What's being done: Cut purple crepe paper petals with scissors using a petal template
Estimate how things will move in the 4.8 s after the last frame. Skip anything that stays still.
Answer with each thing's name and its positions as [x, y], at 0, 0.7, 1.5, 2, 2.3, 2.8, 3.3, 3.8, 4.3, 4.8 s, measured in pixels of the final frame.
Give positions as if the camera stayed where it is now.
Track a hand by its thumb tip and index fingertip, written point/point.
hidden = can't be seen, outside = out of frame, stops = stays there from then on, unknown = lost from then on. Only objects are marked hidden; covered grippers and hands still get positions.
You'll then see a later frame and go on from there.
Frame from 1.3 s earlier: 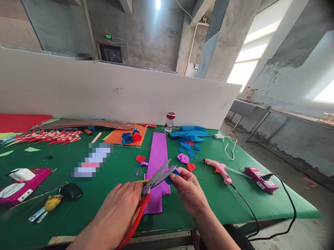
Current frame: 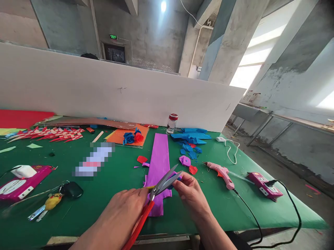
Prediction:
red-handled scissors: [152, 193] [147, 179] [144, 179] [150, 182] [148, 190] [147, 193] stops
blue petal template with purple crepe paper piece: [174, 180] [162, 188] [157, 191] [166, 181] [174, 175] [171, 177] [170, 180] stops
left hand: [144, 208]/[150, 207] [155, 190]/[154, 185] [153, 192]/[149, 188] [146, 194]/[151, 190] [137, 204]/[143, 198] [130, 217]/[144, 204] [136, 210]/[144, 205] [139, 206]/[145, 205] stops
right hand: [172, 180]/[172, 181] [161, 188]/[162, 189] [156, 189]/[157, 191] [165, 180]/[166, 181] [172, 175]/[171, 176] [171, 178]/[169, 180] [169, 180]/[168, 183] stops

